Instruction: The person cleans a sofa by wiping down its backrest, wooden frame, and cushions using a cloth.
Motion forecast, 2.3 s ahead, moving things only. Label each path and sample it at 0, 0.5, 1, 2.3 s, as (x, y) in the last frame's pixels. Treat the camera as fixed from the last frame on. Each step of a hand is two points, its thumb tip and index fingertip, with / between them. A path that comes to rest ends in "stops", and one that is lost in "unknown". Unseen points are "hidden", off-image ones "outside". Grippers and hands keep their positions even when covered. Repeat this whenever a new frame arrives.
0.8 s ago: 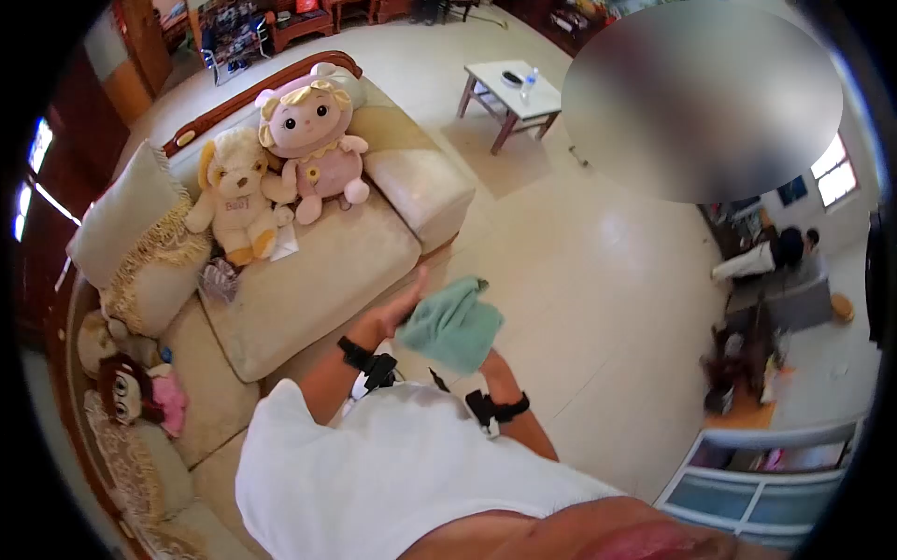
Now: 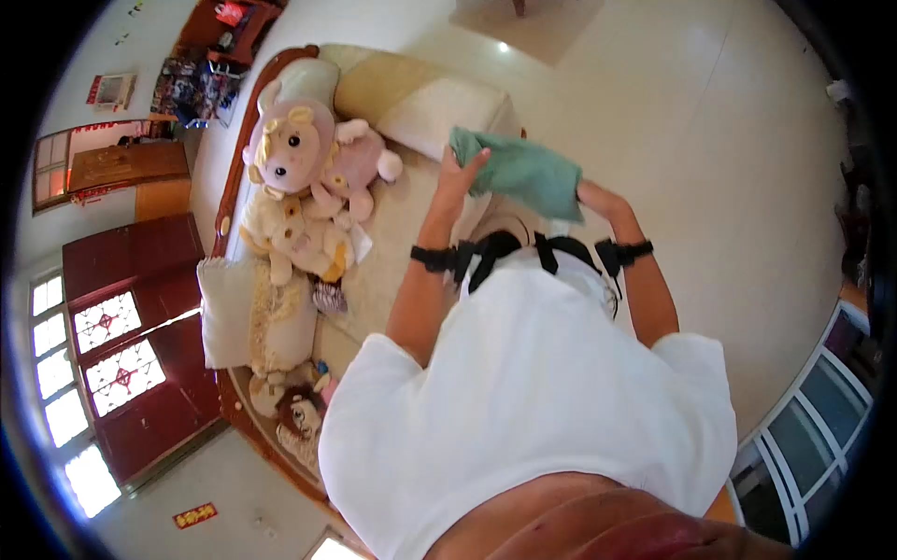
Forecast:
green cloth: (519, 172) (502, 174) (479, 137) (479, 109)
left hand: (489, 148)/(477, 138) (480, 150)/(473, 142) (462, 119)/(465, 122) (465, 100)/(464, 114)
right hand: (563, 180)/(550, 176) (511, 176)/(508, 185) (480, 152)/(479, 136) (480, 117)/(496, 105)

